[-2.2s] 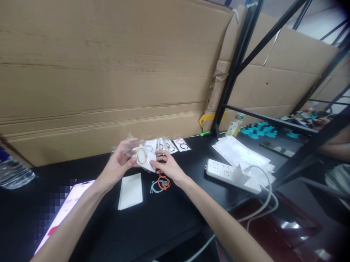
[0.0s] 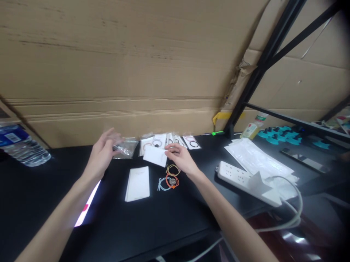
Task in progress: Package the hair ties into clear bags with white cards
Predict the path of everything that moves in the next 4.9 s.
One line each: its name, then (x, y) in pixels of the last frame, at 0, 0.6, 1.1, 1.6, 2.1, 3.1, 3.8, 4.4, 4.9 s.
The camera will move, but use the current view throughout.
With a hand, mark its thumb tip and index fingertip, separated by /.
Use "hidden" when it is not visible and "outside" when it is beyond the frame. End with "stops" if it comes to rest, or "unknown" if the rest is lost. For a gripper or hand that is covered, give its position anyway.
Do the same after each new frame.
clear plastic bag: (113, 141) (113, 142) (131, 146) (133, 152) (125, 151) (128, 147) stops
white card: (155, 156) (140, 183) stops
left hand: (115, 140)/(115, 129) (106, 140)/(113, 135) (130, 143)/(119, 136) (133, 151)/(126, 148) (116, 153)/(117, 150) (125, 145)/(121, 144) (148, 159)/(149, 149) (146, 151)/(154, 155) (145, 152)/(155, 156)
right hand: (165, 153)/(165, 149) (137, 155)/(138, 154) (149, 145)/(147, 141) (155, 138)/(155, 133) (162, 153)/(162, 143) (164, 145)/(159, 143) (160, 152)/(151, 142) (159, 148)/(159, 150) (160, 149)/(160, 150)

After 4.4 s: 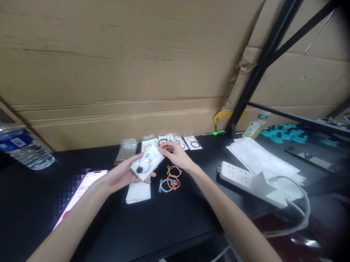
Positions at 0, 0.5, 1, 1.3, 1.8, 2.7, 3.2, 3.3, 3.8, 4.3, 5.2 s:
clear plastic bag: (147, 161) (148, 161) (146, 164) (145, 166) (144, 168) (148, 160) (130, 143) (129, 146) (125, 151) (126, 152) (124, 149)
white card: (147, 162) (149, 161) (147, 165) (146, 167) (156, 160) (174, 150) (171, 144) (168, 147) (142, 178) (142, 180) (136, 189)
gray hair tie with black charm: (144, 165) (144, 166) (142, 170) (141, 170) (151, 162) (171, 152) (163, 169) stops
left hand: (146, 153)/(155, 156) (145, 154)/(155, 158) (143, 152)/(156, 164) (143, 152)/(156, 165) (142, 152)/(155, 172) (141, 158)/(147, 166) (128, 147)/(131, 148) (125, 148)/(127, 149) (121, 150)/(113, 148) (125, 154)/(117, 152) (130, 152)/(124, 151)
right hand: (160, 149)/(159, 151) (161, 150)/(160, 152) (159, 155)/(156, 156) (161, 156)/(158, 157) (167, 152)/(164, 152) (175, 146)/(180, 142) (173, 139)/(178, 134) (170, 140)/(176, 134) (145, 169)/(147, 161) (150, 172)/(152, 164) (155, 155)/(152, 150)

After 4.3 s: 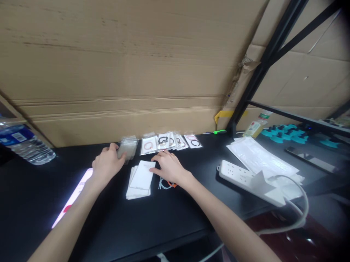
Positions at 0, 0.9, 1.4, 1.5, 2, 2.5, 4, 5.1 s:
white card: (143, 175) (137, 183) stops
clear plastic bag: (148, 144) (148, 144) (147, 142) (147, 142) (151, 157) (148, 155) (141, 167) (139, 164)
white card: (148, 146) (148, 146) (148, 145) (147, 145) (151, 160) (148, 155) (140, 167) (170, 150)
pink hair tie with orange bead: (148, 146) (148, 146) (148, 145) (148, 146) (151, 162) (149, 158) (140, 171) (143, 163)
left hand: (126, 151)/(117, 148) (130, 148)/(125, 148) (138, 147)/(136, 153) (140, 145)/(141, 155) (155, 158)/(151, 153) (149, 150)/(154, 149) (145, 153)/(155, 172) (141, 159)/(146, 169)
right hand: (150, 169)/(152, 161) (156, 152)/(152, 147) (157, 147)/(154, 145) (159, 149)/(154, 147) (161, 156)/(159, 150) (161, 142)/(161, 144) (163, 164)/(157, 161) (175, 144)/(179, 144)

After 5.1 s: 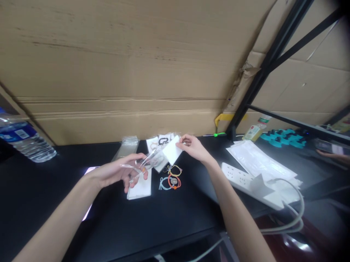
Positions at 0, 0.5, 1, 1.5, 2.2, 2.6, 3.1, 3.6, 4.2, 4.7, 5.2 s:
clear plastic bag: (143, 164) (137, 144) (134, 149) (137, 153) (143, 164) (143, 165) (132, 156) (130, 153) (128, 151) stops
white card: (172, 151) (156, 178) (143, 183) stops
pink hair tie with orange bead: (145, 163) (140, 148) (142, 149) (146, 152) (150, 159) (157, 151) (176, 147) (175, 170) (176, 174) stops
left hand: (143, 159)/(148, 169) (130, 141)/(144, 147) (130, 141)/(143, 149) (136, 144)/(150, 152) (147, 157)/(155, 165) (147, 161)/(155, 157) (143, 152)/(152, 155) unknown
right hand: (177, 145)/(180, 145) (157, 166)/(159, 163) (144, 168)/(143, 165) (166, 141)/(164, 139) (153, 164)/(152, 157) (166, 148)/(162, 146) (169, 145)/(172, 144) (173, 170)/(173, 168) (170, 167)/(169, 162) (172, 153)/(170, 150) (173, 150)/(171, 146)

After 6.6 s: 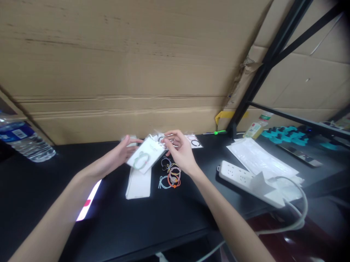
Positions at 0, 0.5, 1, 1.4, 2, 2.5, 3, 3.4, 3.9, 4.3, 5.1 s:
clear plastic bag: (146, 154) (142, 161) (141, 163) (144, 163) (141, 158) (137, 161) (140, 144) (137, 142) (125, 138) (124, 140) (125, 136)
white card: (146, 155) (142, 163) (141, 164) (144, 164) (141, 159) (138, 161) (141, 145) (140, 144) (152, 143) (165, 146) (142, 176)
green hair tie: (141, 160) (140, 169) (139, 171) (141, 169) (137, 164) (132, 165) (135, 145) (136, 143) (154, 143) (166, 146) (162, 162)
left hand: (133, 137)/(144, 143) (143, 145)/(156, 159) (144, 148)/(156, 162) (146, 156)/(158, 158) (141, 146)/(154, 162) (139, 144)/(153, 165) (146, 159)/(144, 140) (143, 152)/(137, 130) (137, 146)/(130, 125) (128, 139)/(119, 125) (130, 141)/(112, 131)
right hand: (164, 140)/(165, 137) (159, 146)/(156, 145) (157, 149)/(157, 149) (159, 147)/(158, 149) (161, 150)/(161, 149) (159, 159)/(156, 158) (156, 153)/(151, 149) (157, 152)/(152, 149) (161, 146)/(161, 146) (172, 148)/(175, 150) (150, 169)/(148, 168)

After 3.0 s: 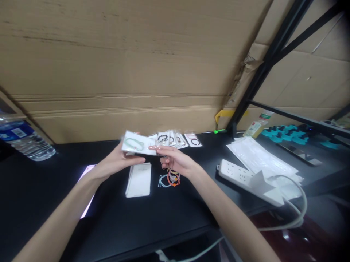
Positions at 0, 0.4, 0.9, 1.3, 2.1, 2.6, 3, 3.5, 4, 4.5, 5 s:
clear plastic bag: (139, 143) (137, 141) (124, 137) (123, 139) (124, 135) (130, 139) (130, 144) (126, 148) (127, 148) (125, 144) (125, 144)
white card: (140, 144) (140, 143) (151, 142) (164, 145) (142, 175) (141, 178) stops
green hair tie: (135, 144) (135, 142) (153, 142) (165, 145) (162, 161) (160, 170) stops
bagged black hair tie on card: (162, 138) (162, 138) (162, 138) (162, 138) (162, 138) (162, 138) (162, 138) (162, 138) (162, 138) (161, 139) (143, 145)
left hand: (146, 158)/(144, 139) (142, 151)/(137, 129) (136, 145)/(129, 124) (128, 138)/(118, 124) (129, 140)/(111, 130) (137, 147)/(125, 138) (123, 143)/(122, 143) (122, 154)/(118, 152) (124, 150)/(119, 148) (137, 148)/(135, 149) (147, 144)/(146, 140)
right hand: (155, 152)/(150, 148) (156, 150)/(151, 148) (160, 145)/(161, 145) (172, 147)/(174, 148) (149, 168)/(147, 167) (152, 161)/(149, 152) (155, 159)/(152, 149) (155, 160)/(152, 152) (164, 150)/(161, 143) (165, 145)/(162, 141) (148, 163)/(141, 156)

